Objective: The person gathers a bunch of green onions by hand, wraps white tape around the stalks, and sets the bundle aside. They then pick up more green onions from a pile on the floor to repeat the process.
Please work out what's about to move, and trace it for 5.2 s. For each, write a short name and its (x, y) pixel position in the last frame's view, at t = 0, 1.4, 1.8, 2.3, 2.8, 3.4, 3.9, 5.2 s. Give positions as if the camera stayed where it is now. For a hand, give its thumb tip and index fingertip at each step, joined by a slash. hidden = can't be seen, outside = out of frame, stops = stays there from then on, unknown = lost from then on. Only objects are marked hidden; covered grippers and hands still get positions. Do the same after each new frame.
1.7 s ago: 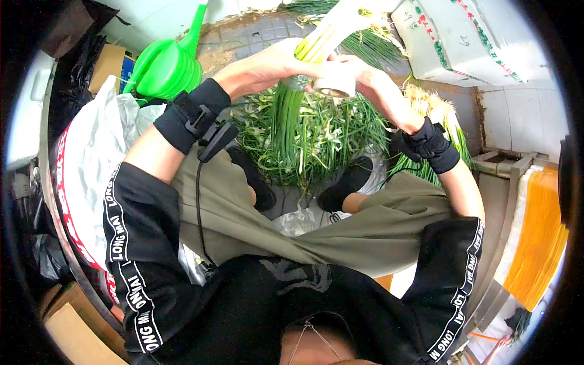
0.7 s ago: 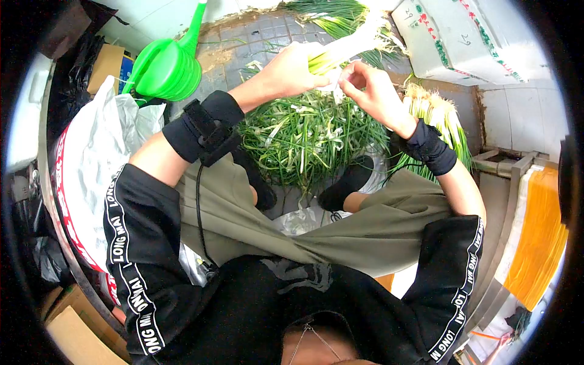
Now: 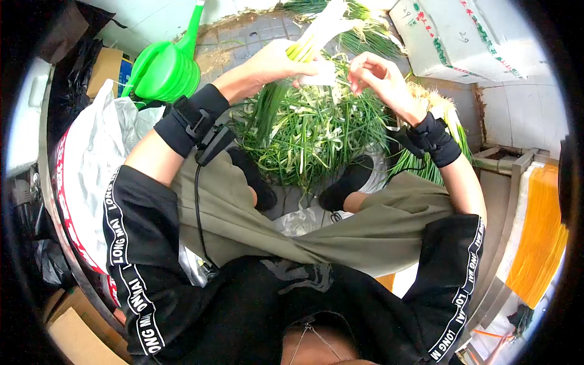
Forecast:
bunch of green onions: (299, 53) (299, 53) (313, 60) (304, 57) (302, 61) (305, 59) (323, 71) (322, 79)
roll of white tape: (318, 74) (330, 71) (338, 77) (340, 76) (340, 74) (347, 83) (357, 79) (360, 74)
left hand: (319, 70)/(320, 64) (322, 61)/(326, 59) (338, 76)/(333, 67) (326, 74)/(323, 68) (326, 56)/(331, 58) (331, 72)/(327, 71) (337, 61)/(337, 61) (334, 58)/(339, 58)
right hand: (355, 67)/(352, 72) (347, 70)/(339, 66) (340, 66)/(332, 67) (338, 72)/(343, 53) (341, 65)/(340, 60) (341, 74)/(333, 74) (355, 58)/(345, 62) (340, 70)/(347, 59)

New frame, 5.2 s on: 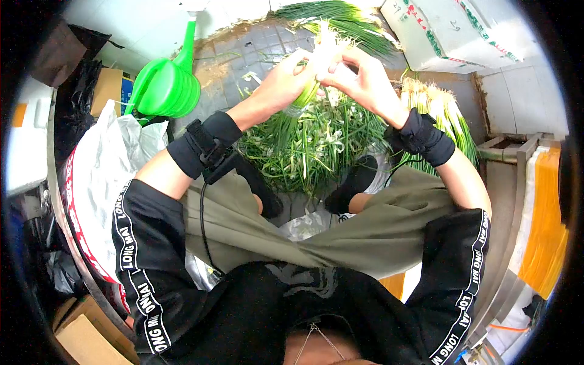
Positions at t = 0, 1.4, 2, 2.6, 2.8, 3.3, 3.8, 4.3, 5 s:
bunch of green onions: (310, 84) (309, 76) (311, 77) (279, 79) (270, 79) (294, 90) (292, 84) (292, 91) (283, 87)
roll of white tape: (347, 75) (367, 63) (360, 63) (372, 53) (349, 70) (347, 88) (361, 98) (348, 116) (345, 114)
left hand: (319, 62)/(325, 62) (318, 66)/(320, 64) (318, 70)/(319, 68) (285, 62)/(292, 67) (298, 59)/(296, 56) (322, 89)/(323, 82) (303, 94)/(302, 88) (313, 93)/(318, 84) (307, 89)/(307, 83)
right hand: (325, 73)/(332, 62) (348, 53)/(354, 43) (343, 60)/(348, 52) (353, 49)/(362, 43) (327, 73)/(337, 59) (326, 93)/(333, 73) (342, 100)/(344, 79) (333, 121)/(323, 91) (329, 122)/(327, 102)

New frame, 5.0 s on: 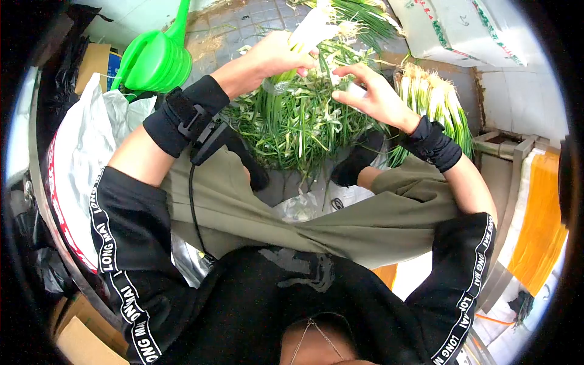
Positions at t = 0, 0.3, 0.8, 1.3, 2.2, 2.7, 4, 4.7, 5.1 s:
bunch of green onions: (292, 57) (305, 68) (311, 60) (319, 71) (323, 69) (314, 61) (335, 74) (338, 70) (339, 71)
roll of white tape: (356, 91) (347, 88) (356, 86) (357, 83) (362, 79) (358, 80) (384, 58) (388, 55) (382, 59)
left hand: (319, 60)/(317, 54) (332, 71)/(328, 70) (329, 68)/(326, 69) (344, 74)/(338, 74) (343, 51)/(348, 62) (339, 53)/(335, 59) (356, 67)/(355, 63) (349, 66)/(348, 66) (350, 68)/(348, 66)
right hand: (338, 98)/(337, 76) (332, 96)/(335, 60) (340, 84)/(344, 77) (354, 59)/(342, 62) (367, 53)/(353, 57) (356, 55)/(347, 58) (370, 49)/(374, 40) (374, 47)/(380, 41) (371, 52)/(377, 47)

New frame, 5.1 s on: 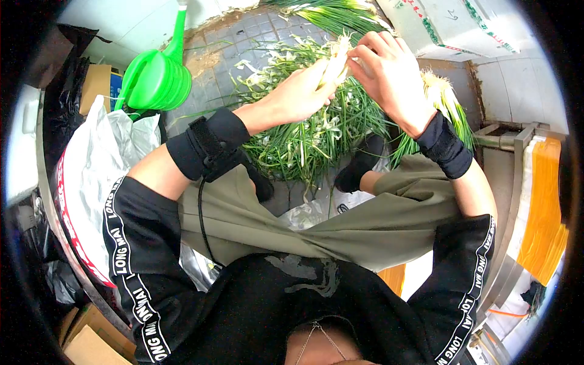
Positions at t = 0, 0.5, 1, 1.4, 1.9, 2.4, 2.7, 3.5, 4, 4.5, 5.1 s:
bunch of green onions: (327, 82) (326, 83) (318, 84) (304, 71) (272, 57) (306, 61) (309, 63) (299, 71) (291, 65) (301, 72) (304, 77)
roll of white tape: (365, 67) (378, 60) (390, 54) (373, 69) (353, 87) (352, 63) (357, 62) (344, 73) (337, 77) (353, 70) (350, 68)
left hand: (336, 78)/(335, 76) (336, 78)/(335, 78) (325, 80)/(325, 79) (322, 69)/(318, 56) (297, 37)/(302, 35) (323, 39)/(328, 50) (317, 35)/(326, 52) (327, 61)/(325, 66) (320, 58)/(315, 65) (331, 67)/(325, 66) (327, 48)/(327, 42)
right hand: (353, 61)/(359, 55) (352, 58)/(358, 52) (375, 50)/(381, 47) (376, 81)/(374, 70) (344, 94)/(340, 85) (338, 33)/(331, 36) (346, 36)/(338, 38) (330, 64)/(332, 35) (322, 76)/(327, 53) (343, 48)/(336, 51) (336, 55)/(334, 60)

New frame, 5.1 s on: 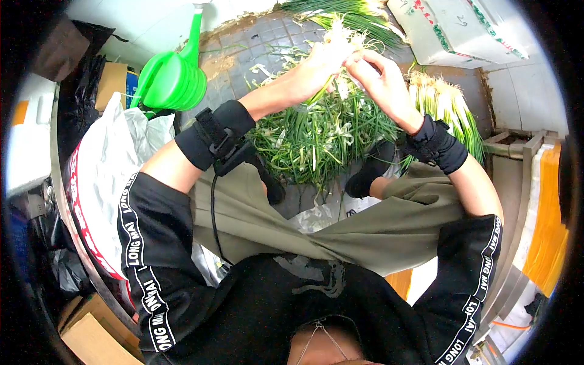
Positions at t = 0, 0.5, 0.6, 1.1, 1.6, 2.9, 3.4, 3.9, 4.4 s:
bunch of green onions: (319, 82) (314, 79) (312, 80) (333, 104) (315, 81) (317, 78) (315, 82) stops
roll of white tape: (362, 75) (361, 70) (362, 67) (357, 65) (364, 68) (367, 90) stops
left hand: (342, 55)/(341, 49) (332, 60)/(339, 47) (331, 60)/(340, 44) (359, 106)/(360, 108) (333, 58)/(344, 65) (334, 79)/(340, 71) (335, 73)/(340, 69) (333, 74)/(337, 81) (335, 75)/(335, 83)
right hand: (350, 63)/(348, 67) (352, 83)/(365, 66) (355, 80)/(364, 58) (346, 69)/(346, 56) (361, 88)/(358, 52) (358, 70)/(345, 73) (357, 71)/(348, 71) (353, 75)/(342, 75) (358, 68)/(350, 68)

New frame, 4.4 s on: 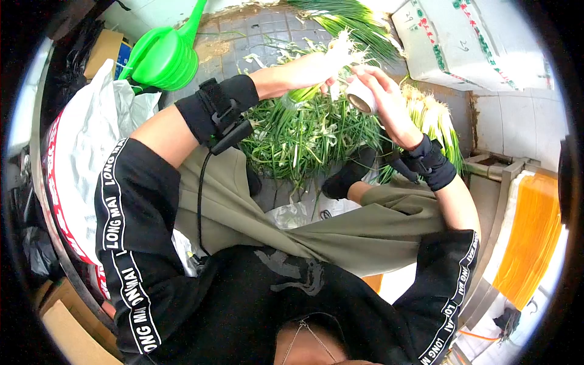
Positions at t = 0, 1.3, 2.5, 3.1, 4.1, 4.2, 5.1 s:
bunch of green onions: (316, 80) (326, 104) (325, 87) (317, 93) (299, 86) (300, 88) (317, 101)
roll of white tape: (363, 95) (357, 74) (363, 73) (351, 67) (348, 88) (350, 89) (339, 74)
left hand: (337, 75)/(336, 83) (354, 119)/(366, 106) (347, 85)/(365, 63) (335, 92)/(334, 87) (320, 99)/(301, 94) (324, 97)/(314, 95) (337, 116)/(365, 103)
right hand: (362, 72)/(353, 72) (357, 84)/(339, 63) (341, 83)/(355, 57) (345, 66)/(338, 61) (331, 93)/(326, 78) (332, 89)/(329, 75) (352, 90)/(331, 68)

